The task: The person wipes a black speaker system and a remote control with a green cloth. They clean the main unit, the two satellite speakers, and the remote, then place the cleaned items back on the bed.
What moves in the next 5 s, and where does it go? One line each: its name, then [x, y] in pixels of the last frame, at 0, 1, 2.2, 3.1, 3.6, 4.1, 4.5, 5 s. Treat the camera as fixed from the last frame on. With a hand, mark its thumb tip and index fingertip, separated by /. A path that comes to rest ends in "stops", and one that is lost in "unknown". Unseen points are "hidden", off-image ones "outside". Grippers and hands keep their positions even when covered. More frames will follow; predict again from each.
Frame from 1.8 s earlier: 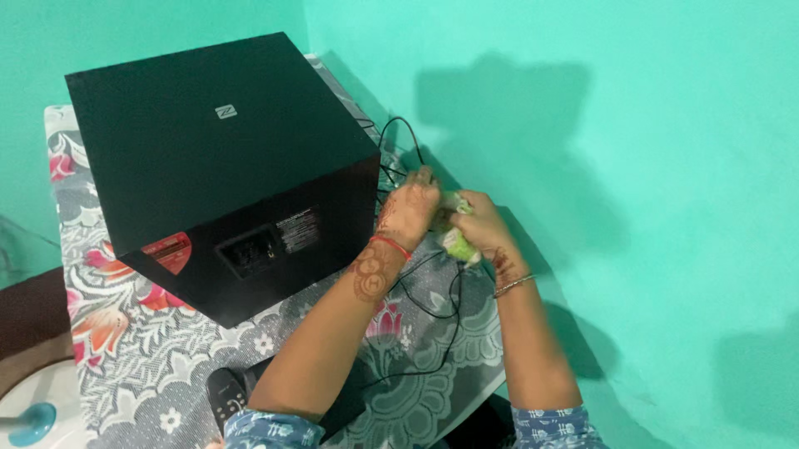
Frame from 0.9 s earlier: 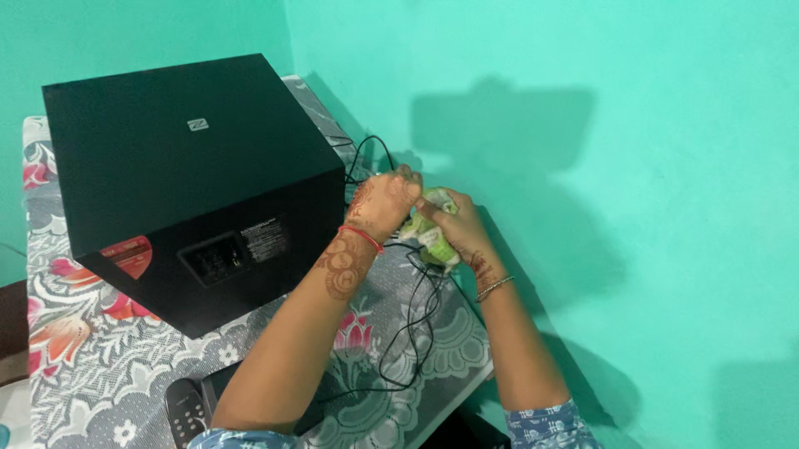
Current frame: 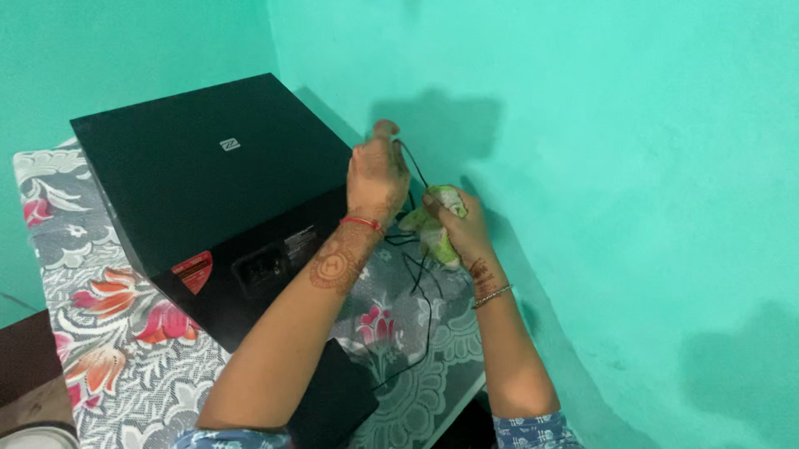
green and white cloth: [434, 227] [427, 279] [403, 279] [362, 304] [383, 306] [379, 308] [378, 305] [369, 308]
thin black speaker cable: [413, 218] [394, 306] [382, 240] [347, 266] [389, 258] [360, 264] [359, 282] [360, 270]
left hand: [396, 149]/[393, 131] [411, 249]/[415, 235] [354, 223]/[371, 206] [335, 225]/[342, 218] [370, 270]/[374, 265] [355, 221]/[351, 220] [360, 260]/[369, 250] [349, 242]/[361, 237]
right hand: [425, 199]/[424, 198] [418, 252]/[419, 245] [393, 255]/[402, 253] [352, 279]/[369, 275] [367, 288]/[379, 275] [368, 284]/[384, 279] [366, 285]/[380, 283] [357, 286]/[377, 283]

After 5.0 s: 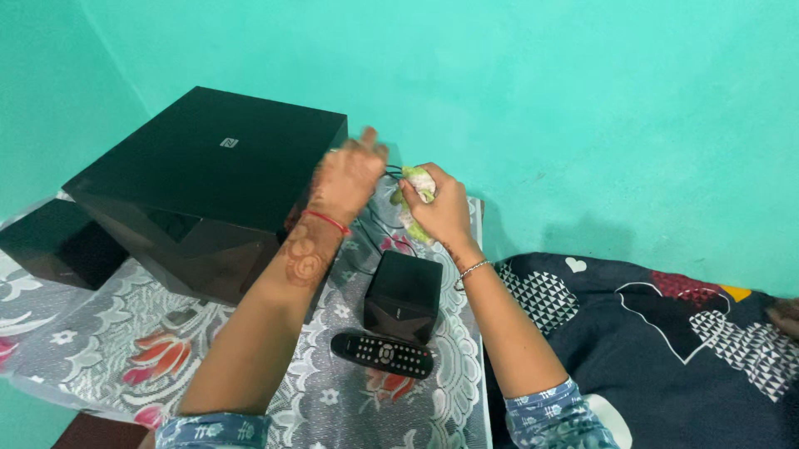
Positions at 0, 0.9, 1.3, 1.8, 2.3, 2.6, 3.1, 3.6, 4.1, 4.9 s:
green and white cloth: [417, 193] [415, 187] [421, 193] [438, 185] [447, 189] [451, 186] [439, 196] [430, 211] [426, 236] [433, 255]
thin black speaker cable: [391, 175] [390, 191] [388, 166] [418, 153] [409, 172] [417, 168] [413, 163] [397, 181] [395, 204] [383, 207]
left hand: [368, 162]/[374, 153] [385, 166]/[389, 161] [364, 129]/[360, 129] [394, 147]/[400, 130] [386, 180]/[381, 166] [409, 182]/[400, 162] [388, 158]/[395, 138] [404, 200]/[403, 198] [377, 198]/[379, 191] [396, 242]/[396, 242]
right hand: [402, 182]/[411, 174] [399, 178]/[407, 173] [406, 184]/[416, 176] [424, 172]/[434, 165] [433, 178]/[443, 171] [437, 178]/[448, 170] [425, 190]/[435, 183] [417, 208]/[424, 199] [412, 235]/[419, 231] [419, 252]/[431, 257]

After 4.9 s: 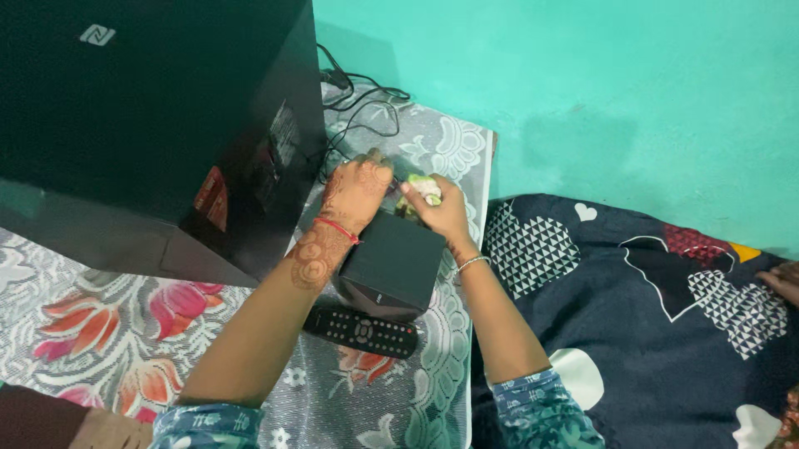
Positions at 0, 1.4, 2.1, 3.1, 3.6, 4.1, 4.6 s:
green and white cloth: [421, 193] [360, 227] [363, 239] [369, 269] [384, 277] [403, 273] [407, 267]
small black satellite speaker: [391, 264] [362, 292] [362, 313] [394, 290] [404, 271] [411, 277] [409, 279]
black remote control: [360, 331] [363, 323] [282, 373] [273, 371] stops
thin black speaker cable: [365, 131] [367, 155] stops
left hand: [378, 175]/[378, 175] [351, 298]/[318, 264] [290, 333]/[282, 318] [370, 280]/[372, 241] [394, 280]/[386, 246] [425, 273]/[431, 245] [426, 287]/[430, 255]
right hand: [404, 189]/[418, 195] [344, 229]/[356, 199] [354, 241]/[363, 211] [376, 314]/[427, 239] [379, 310]/[441, 239] [382, 304]/[441, 231] [384, 314]/[441, 236]

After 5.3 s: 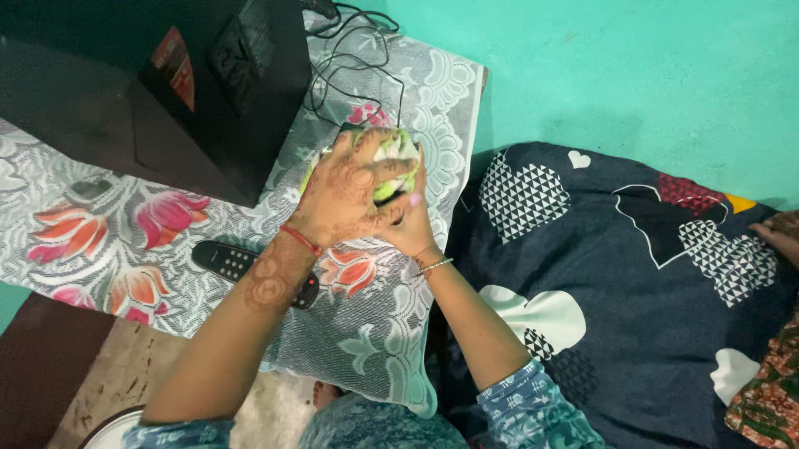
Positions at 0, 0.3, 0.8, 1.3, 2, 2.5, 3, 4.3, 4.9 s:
green and white cloth: [381, 165] [374, 176] [367, 138] [317, 155] [353, 185] [317, 184] [330, 162] [307, 186] [303, 184]
left hand: [404, 200]/[411, 170] [403, 205]/[409, 188] [405, 156]/[417, 147] [367, 167]/[371, 145] [397, 212]/[407, 196] [354, 207]/[369, 185] [382, 184]/[385, 167] [344, 178]/[339, 163] [336, 183]/[330, 160]
right hand: [362, 225]/[402, 171] [361, 226]/[388, 175] [363, 217]/[419, 153] [358, 214]/[417, 143] [362, 217]/[416, 146] [360, 218]/[416, 147] [359, 217]/[417, 147] [361, 216]/[414, 146] [345, 198]/[360, 113]

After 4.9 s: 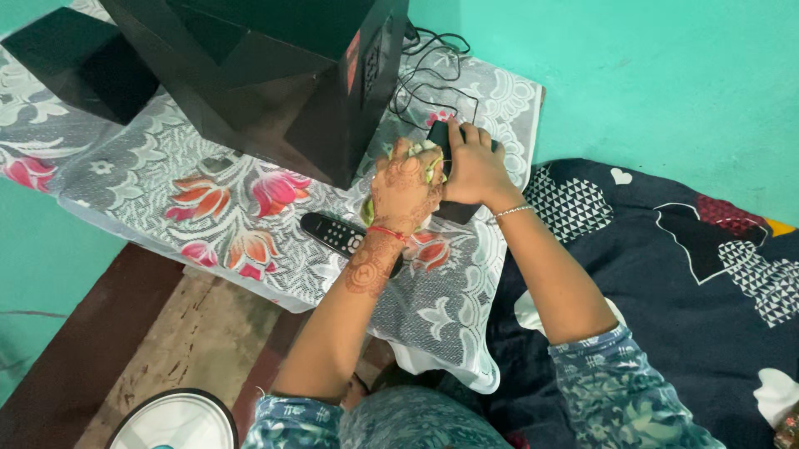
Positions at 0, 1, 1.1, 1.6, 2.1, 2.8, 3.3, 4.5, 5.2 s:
green and white cloth: [412, 172] [426, 175] [431, 174] [436, 172] [436, 160] [434, 165] [434, 169] [424, 189] [400, 167]
small black satellite speaker: [459, 172] [446, 181] [449, 179] [433, 184] [453, 194] [449, 199] [445, 191] [446, 183] [446, 184]
left hand: [441, 172]/[438, 152] [457, 198]/[461, 168] [459, 197]/[467, 175] [475, 200]/[496, 181] [475, 191]/[495, 180] [466, 184]/[488, 161] [465, 188]/[488, 172] [440, 211]/[462, 189] [415, 166]/[429, 146]
right hand: [435, 191]/[455, 119] [446, 214]/[473, 148] [451, 214]/[473, 152] [445, 226]/[448, 205] [447, 227]/[454, 200] [449, 221]/[457, 197] [443, 225]/[455, 214] [455, 216]/[461, 191] [455, 215]/[462, 190]

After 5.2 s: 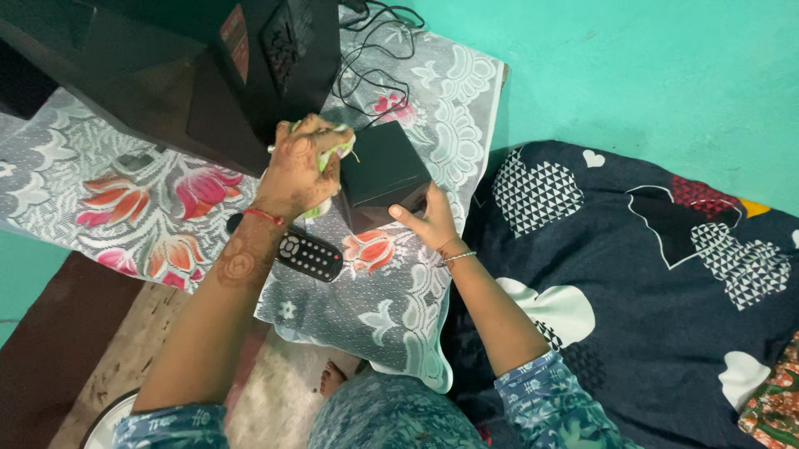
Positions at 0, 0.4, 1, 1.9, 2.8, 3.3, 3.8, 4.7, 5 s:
green and white cloth: [318, 162] [316, 139] [296, 160] [309, 216] [322, 182] [352, 146] [342, 131] [318, 154] [306, 168]
small black satellite speaker: [383, 175] [388, 175] [383, 173] [369, 165] [384, 167] [386, 164] [391, 174] [380, 164] [380, 160]
left hand: [336, 160]/[350, 137] [350, 148]/[370, 133] [332, 167]/[343, 145] [324, 190]/[328, 165] [344, 179]/[354, 151] [408, 168]/[422, 150] [406, 141]/[411, 135] [355, 129]/[356, 121] [341, 148]/[344, 133]
right hand: [392, 210]/[404, 180] [394, 210]/[404, 177] [394, 206]/[404, 172] [342, 206]/[401, 141] [359, 221]/[431, 154] [358, 220]/[425, 144] [359, 220]/[430, 144] stops

